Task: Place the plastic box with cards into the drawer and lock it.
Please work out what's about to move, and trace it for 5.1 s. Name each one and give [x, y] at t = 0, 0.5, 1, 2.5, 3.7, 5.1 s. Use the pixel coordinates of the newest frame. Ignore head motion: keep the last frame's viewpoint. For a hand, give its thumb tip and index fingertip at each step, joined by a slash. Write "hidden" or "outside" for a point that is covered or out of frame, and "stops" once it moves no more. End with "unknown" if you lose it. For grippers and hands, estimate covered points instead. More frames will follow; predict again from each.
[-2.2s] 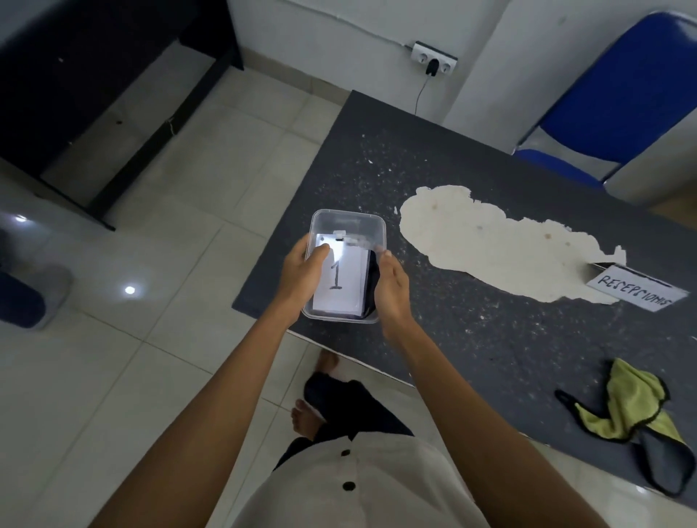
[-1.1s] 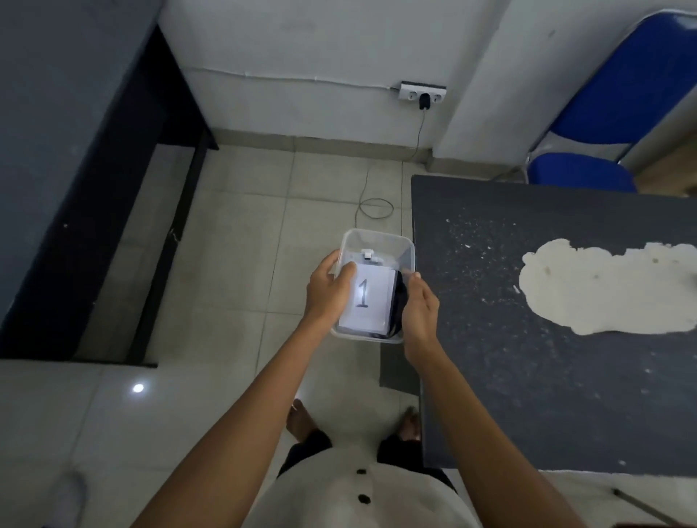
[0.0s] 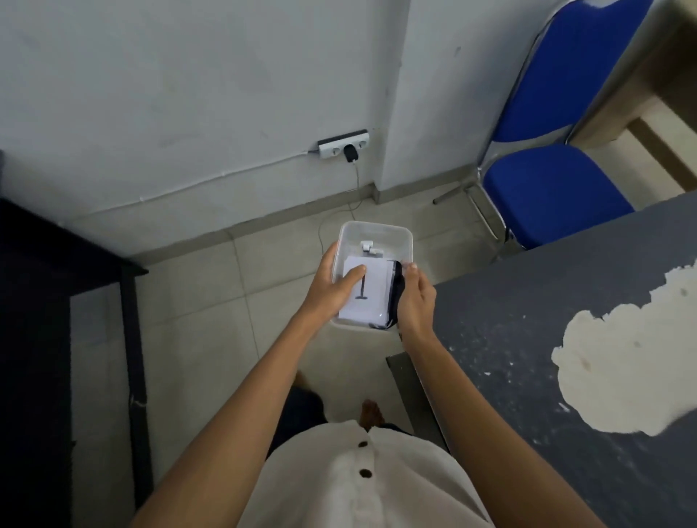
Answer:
clear plastic box with cards marked 1: [371, 277] [391, 184] [457, 178] [519, 276] [531, 292] [533, 283]
left hand: [363, 262]/[342, 238] [385, 165]/[381, 154] [459, 156]/[466, 151] [521, 242]/[533, 272] [536, 257]/[539, 281] [539, 257]/[528, 257]
right hand: [410, 266]/[390, 277] [425, 190]/[411, 186] [482, 191]/[474, 187] [498, 289]/[499, 305] [463, 270]/[463, 277] [468, 280]/[470, 279]

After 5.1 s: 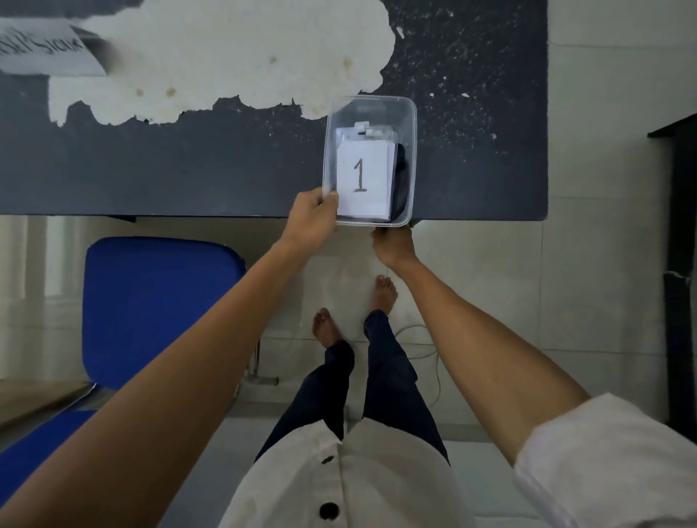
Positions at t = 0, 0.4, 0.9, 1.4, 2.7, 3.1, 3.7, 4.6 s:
clear plastic box with cards marked 1: [369, 161] [351, 195] [338, 232] [331, 241] [389, 282] [411, 253] [414, 238] [418, 225]
black desk drawer with lock: [394, 223] [403, 234] [396, 245] [390, 245] [369, 242] stops
left hand: [332, 196]/[345, 203] [315, 229]/[330, 238] [301, 263]/[321, 270] [291, 272]/[313, 264] [356, 310]/[363, 330] [388, 276]/[387, 270] [407, 271]/[383, 232] [400, 244]/[388, 216]
right hand: [381, 230]/[374, 233] [384, 260]/[385, 263] [380, 284]/[385, 284] [374, 285]/[378, 288] [428, 306]/[430, 296] [421, 300]/[451, 263] [437, 270]/[461, 227] [437, 244]/[452, 227]

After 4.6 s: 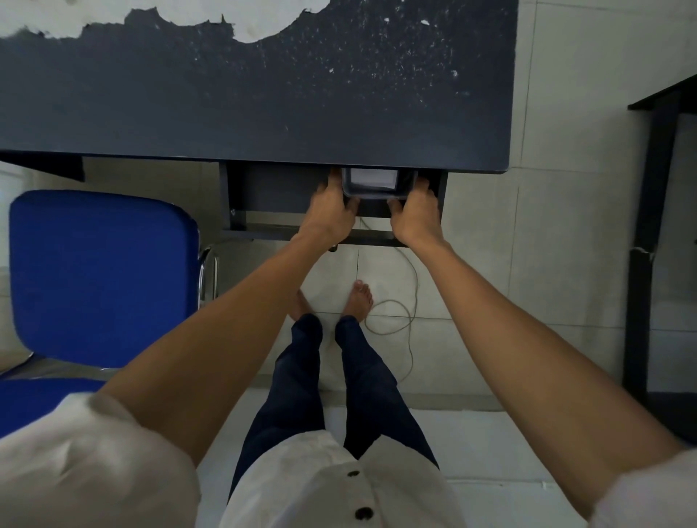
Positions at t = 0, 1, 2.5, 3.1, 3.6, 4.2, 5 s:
left hand: [354, 200]/[342, 169] [304, 208]/[287, 191] outside outside outside outside outside
right hand: [394, 201]/[411, 184] [359, 212]/[384, 208] outside outside outside outside outside

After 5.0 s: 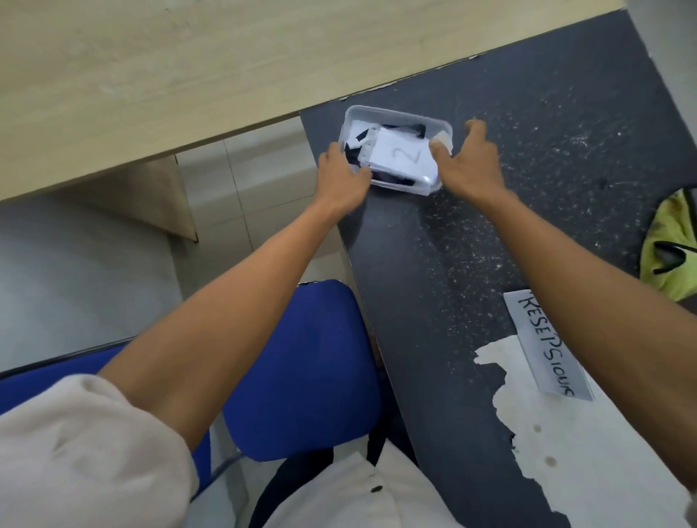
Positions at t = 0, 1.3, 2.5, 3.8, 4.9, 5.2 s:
clear plastic box with cards marked 2: [395, 150] [371, 201] [362, 355] outside outside outside
left hand: [363, 169]/[345, 154] [350, 192]/[345, 186] [333, 366]/[329, 340] outside outside outside
right hand: [435, 141]/[468, 125] [382, 181]/[399, 204] [412, 357]/[397, 362] outside outside outside

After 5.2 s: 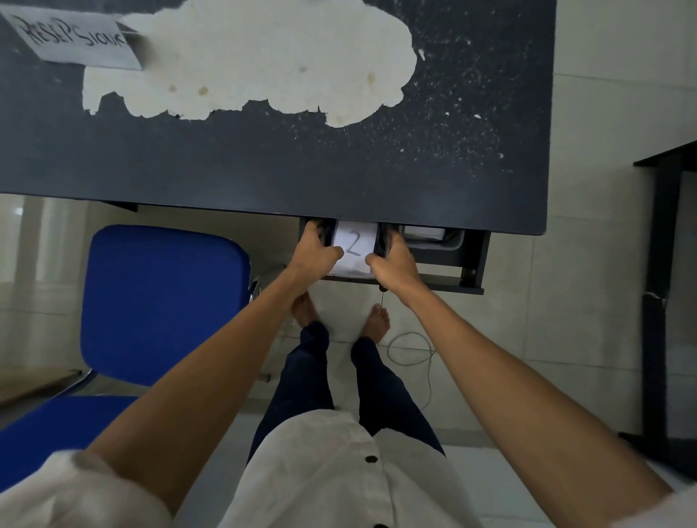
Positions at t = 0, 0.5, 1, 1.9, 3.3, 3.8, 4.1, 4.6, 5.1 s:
clear plastic box with cards marked 2: [355, 248] [356, 241] [356, 240] [354, 232] [356, 227] [356, 227] [356, 227] [356, 227] hidden
left hand: [338, 255]/[323, 225] [334, 260]/[325, 221] [334, 261]/[316, 229] [342, 254]/[331, 242] [348, 246]/[351, 242] [331, 277]/[342, 282] [333, 282]/[337, 282] [326, 279]/[331, 278] [320, 263]/[327, 261]
right hand: [370, 258]/[390, 229] [365, 264]/[386, 225] [370, 268]/[386, 254] [376, 263]/[391, 246] [417, 261]/[414, 256] [379, 294]/[383, 292] [377, 285]/[376, 290] [379, 292]/[376, 285] [380, 272]/[375, 275]

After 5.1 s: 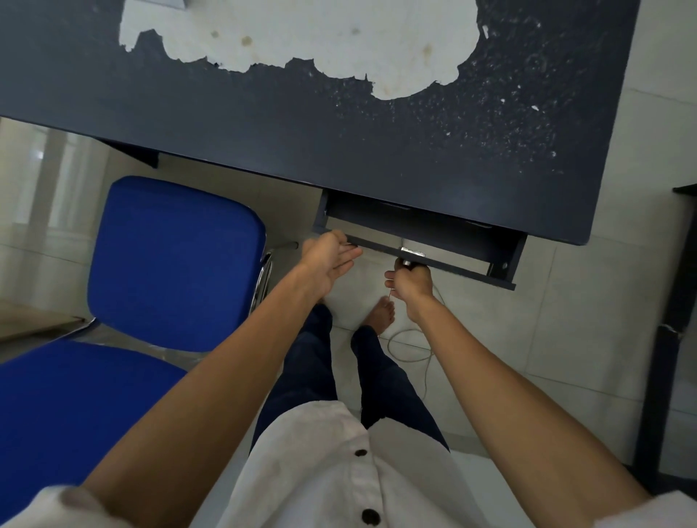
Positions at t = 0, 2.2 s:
black desk drawer with lock: [417, 238] [416, 214]
left hand: [343, 242]/[351, 241] [365, 181]/[370, 187]
right hand: [401, 262]/[395, 264] [413, 204]/[417, 202]

